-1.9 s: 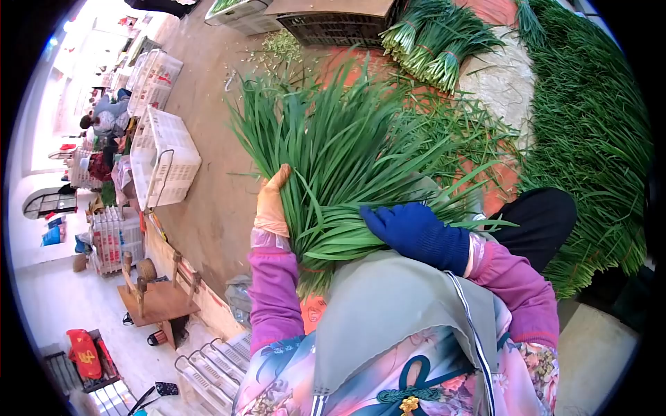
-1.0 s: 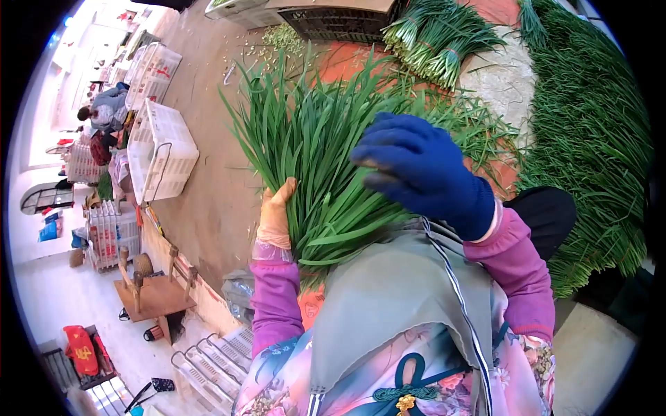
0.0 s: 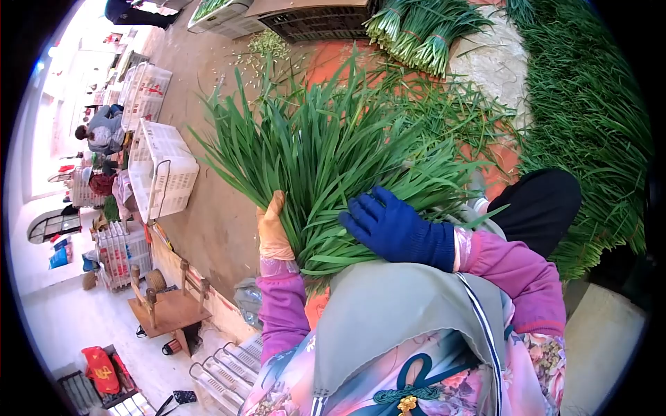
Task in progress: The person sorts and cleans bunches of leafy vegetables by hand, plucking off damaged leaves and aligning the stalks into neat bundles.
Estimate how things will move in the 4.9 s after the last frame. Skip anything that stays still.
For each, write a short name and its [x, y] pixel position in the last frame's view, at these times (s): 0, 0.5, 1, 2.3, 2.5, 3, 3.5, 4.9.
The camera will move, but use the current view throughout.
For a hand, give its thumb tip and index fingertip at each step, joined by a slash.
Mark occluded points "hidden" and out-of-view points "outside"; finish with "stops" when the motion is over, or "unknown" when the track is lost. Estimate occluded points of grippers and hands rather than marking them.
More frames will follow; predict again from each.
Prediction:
bunch of green garlic chives with a red band: [331, 185] [329, 182] [328, 182] [348, 175] [343, 182] [346, 180] [354, 181] [363, 181]
left hand: [275, 192]/[281, 184] [292, 194]/[290, 182] [286, 190]/[286, 181] [329, 192]/[333, 165] [327, 186]/[333, 166] [350, 194]/[335, 162] [345, 191]/[350, 175] [356, 189]/[348, 158]
right hand: [366, 233]/[346, 214] [354, 189]/[351, 139] [363, 189]/[355, 170] [362, 207]/[369, 189] [367, 218]/[370, 197] [380, 210]/[368, 184] [368, 230]/[365, 202] [388, 159]/[381, 147]

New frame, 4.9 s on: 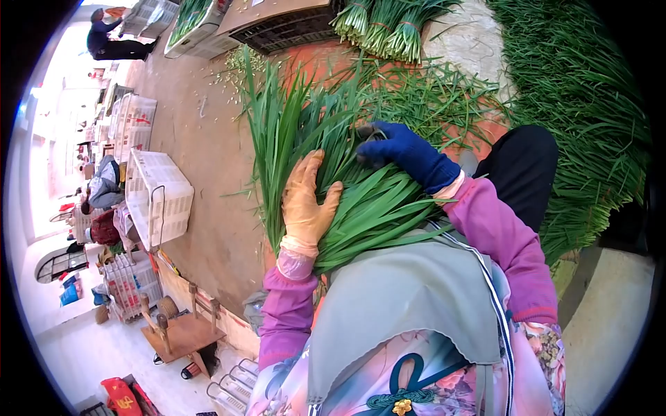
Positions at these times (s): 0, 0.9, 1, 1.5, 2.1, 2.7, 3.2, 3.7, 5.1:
bunch of green garlic chives with a red band: [341, 175] [345, 179] [344, 178] [345, 174] [341, 171] [338, 185] [345, 183] [331, 181] [330, 187]
left hand: [336, 184]/[322, 153] [333, 177]/[332, 165] [336, 175]/[331, 163] [332, 171]/[328, 163] [337, 174]/[333, 165] [321, 174]/[327, 168] [339, 172]/[334, 165] [308, 177]/[316, 174] [306, 229]/[255, 199]
right hand: [363, 148]/[356, 138] [348, 138]/[346, 127] [341, 137]/[340, 126] [377, 91]/[386, 63] [342, 161]/[340, 151] [340, 162]/[335, 161] [337, 144]/[336, 145] [334, 188]/[324, 171] [337, 193]/[327, 184]

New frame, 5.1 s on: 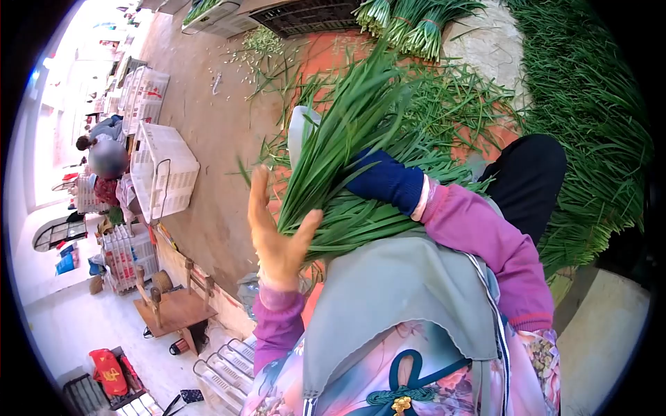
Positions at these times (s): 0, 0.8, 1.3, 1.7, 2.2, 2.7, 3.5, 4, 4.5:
bunch of green garlic chives with a red band: [338, 172] [350, 167] [318, 166] [328, 174] [336, 172] [344, 158] [342, 168] stops
left hand: [311, 209]/[263, 174] [316, 193]/[291, 158] [281, 172]/[284, 167] [273, 208]/[250, 185] [323, 232]/[269, 180] [307, 202]/[274, 171] [331, 205]/[331, 180] stops
right hand: [344, 179]/[335, 169] [467, 75]/[448, 76] [350, 221]/[317, 194] [354, 216]/[330, 191] [358, 215]/[337, 186] [369, 222]/[337, 196] [379, 93]/[370, 80] [390, 49]/[385, 56] [394, 47]/[384, 49]

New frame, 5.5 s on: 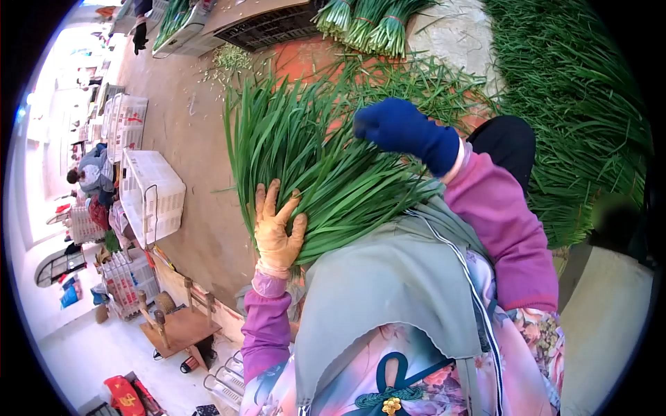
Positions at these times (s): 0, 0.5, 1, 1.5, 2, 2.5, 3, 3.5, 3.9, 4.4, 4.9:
bunch of green garlic chives with a red band: [314, 182] [310, 188] [310, 185] [312, 185] [313, 184] [319, 174] [319, 174] [319, 183] [267, 160] [356, 50] [408, 45]
left hand: [299, 214]/[298, 195] [294, 217]/[291, 197] [284, 219]/[282, 201] [289, 218]/[286, 202] [297, 220]/[296, 201] [310, 222]/[308, 199] [316, 218]/[316, 194] [287, 250]/[252, 220] [238, 220]/[254, 200] [346, 78]/[366, 67] [396, 66]/[418, 63]
right hand: [355, 142]/[360, 128] [385, 186]/[380, 168] [420, 134]/[406, 104] [422, 120]/[418, 124] [388, 71]/[381, 80] [287, 68]/[288, 77] [342, 132]/[327, 97] [384, 162]/[366, 153] [423, 100]/[414, 93] [368, 34]/[366, 20] [431, 74]/[442, 48]

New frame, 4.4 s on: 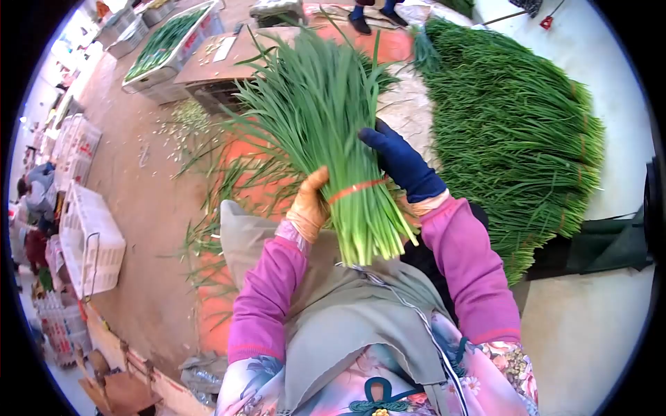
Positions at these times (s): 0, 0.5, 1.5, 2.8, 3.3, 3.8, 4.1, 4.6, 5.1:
bunch of green garlic chives with a red band: [338, 146] [377, 142] [411, 180] [408, 166] [413, 161] [394, 166] [406, 172] [417, 172] [404, 170]
left hand: [325, 169]/[338, 159] [367, 161]/[382, 158] [378, 178]/[393, 184] [389, 183]/[400, 185] [376, 173]/[394, 174] [386, 182]/[384, 171] [385, 184]/[387, 178] [396, 189]/[402, 182] [397, 188]/[402, 184]
right hand: [360, 138]/[351, 118] [395, 170]/[403, 146] [462, 175]/[461, 170] [366, 14]/[357, 4] [442, 190]/[428, 183] [403, 199]/[416, 176] [423, 176]/[439, 154] [455, 182]/[463, 169] [370, 87]/[362, 64]

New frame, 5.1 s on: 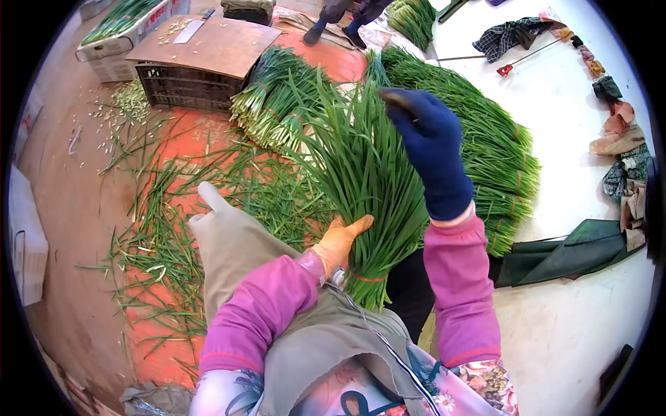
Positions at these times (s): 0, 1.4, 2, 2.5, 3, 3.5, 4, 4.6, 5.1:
left hand: [371, 215]/[368, 210] [368, 213]/[362, 214] [363, 209]/[360, 211] [355, 201]/[352, 212] [355, 202]/[351, 211] [354, 202]/[354, 211] [355, 205]/[344, 213] stops
right hand: [387, 117]/[388, 93] [401, 127]/[394, 102] [405, 159]/[395, 139] [441, 205]/[432, 186] [446, 182]/[436, 149] [426, 185]/[420, 163] [394, 225]/[391, 217] [380, 218]/[375, 205] [388, 184]/[394, 166]

